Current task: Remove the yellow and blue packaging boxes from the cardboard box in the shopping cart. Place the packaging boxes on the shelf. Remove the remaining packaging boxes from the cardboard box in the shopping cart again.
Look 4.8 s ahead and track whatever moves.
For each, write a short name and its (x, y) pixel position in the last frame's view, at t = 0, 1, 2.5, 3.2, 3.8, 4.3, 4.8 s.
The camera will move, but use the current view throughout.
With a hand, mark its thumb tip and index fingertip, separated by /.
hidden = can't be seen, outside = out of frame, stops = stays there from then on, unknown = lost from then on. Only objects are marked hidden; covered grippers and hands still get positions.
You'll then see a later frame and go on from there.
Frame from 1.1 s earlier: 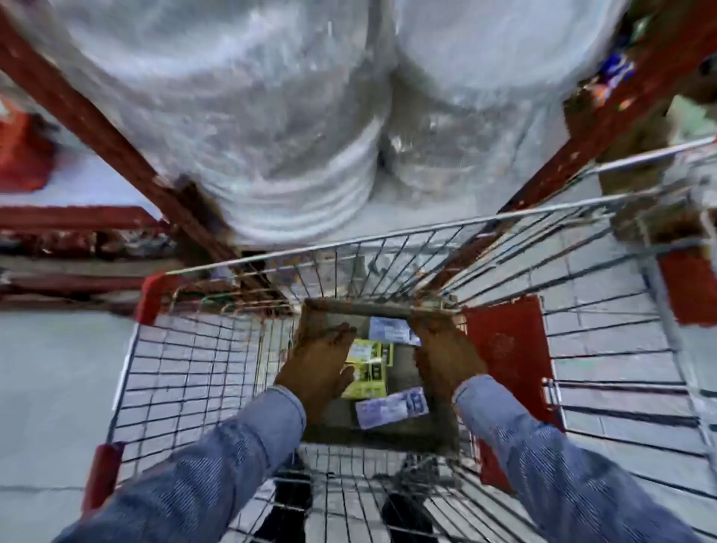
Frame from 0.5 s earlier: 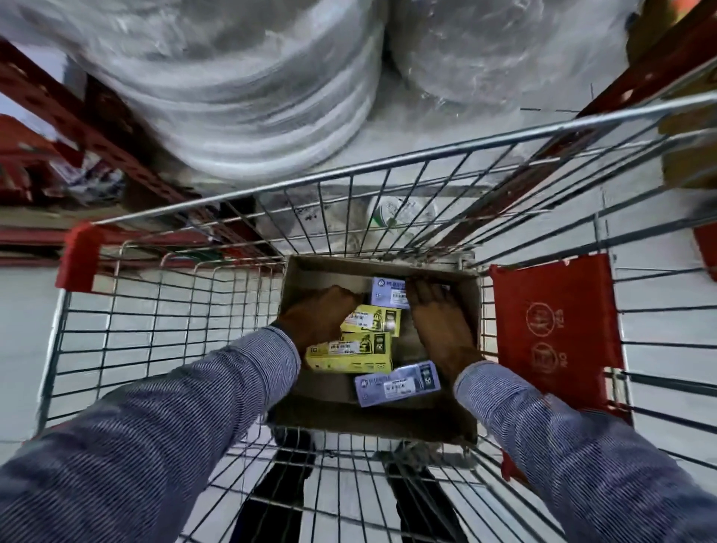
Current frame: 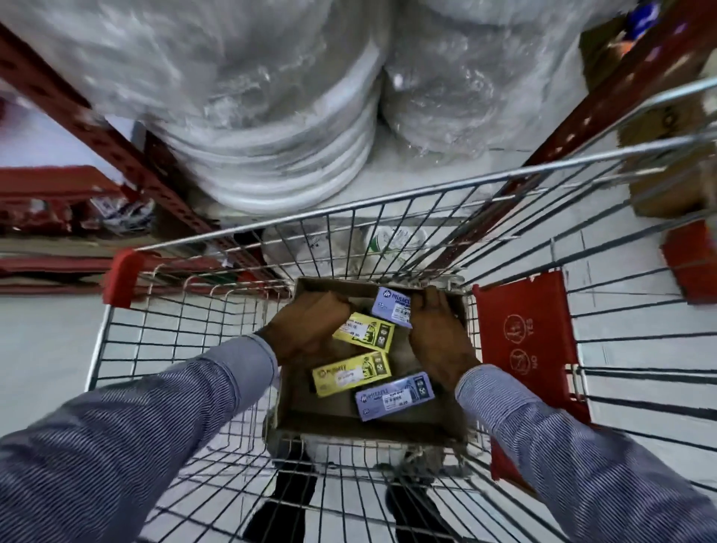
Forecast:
yellow packaging box: (351, 374) (351, 374) (351, 374) (351, 374) (351, 374) (364, 365) (325, 273)
blue packaging box: (394, 396) (394, 396) (394, 396) (394, 396) (394, 396) (382, 400) (403, 333)

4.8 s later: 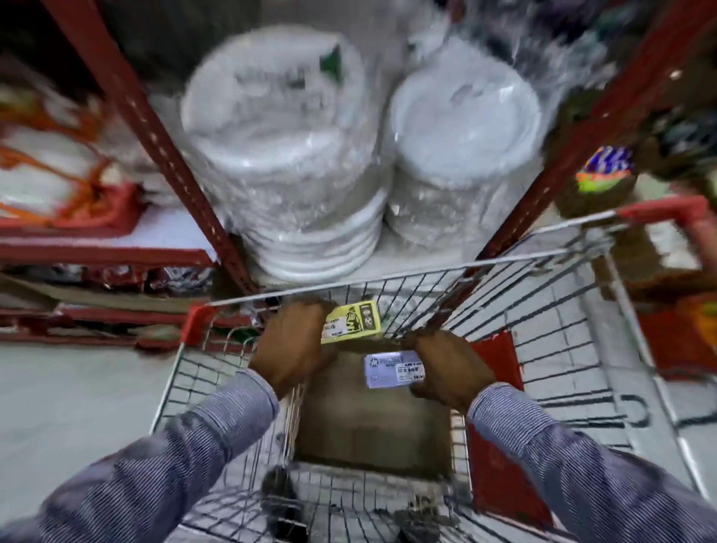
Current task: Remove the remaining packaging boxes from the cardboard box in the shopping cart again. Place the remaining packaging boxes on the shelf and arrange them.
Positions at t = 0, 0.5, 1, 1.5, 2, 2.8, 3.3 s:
yellow packaging box: (348, 322) outside hidden hidden hidden hidden hidden
blue packaging box: (397, 368) outside hidden hidden hidden hidden hidden
left hand: (338, 349)/(334, 322) outside unknown
right hand: (410, 389)/(407, 354) (571, 99)/outside unknown

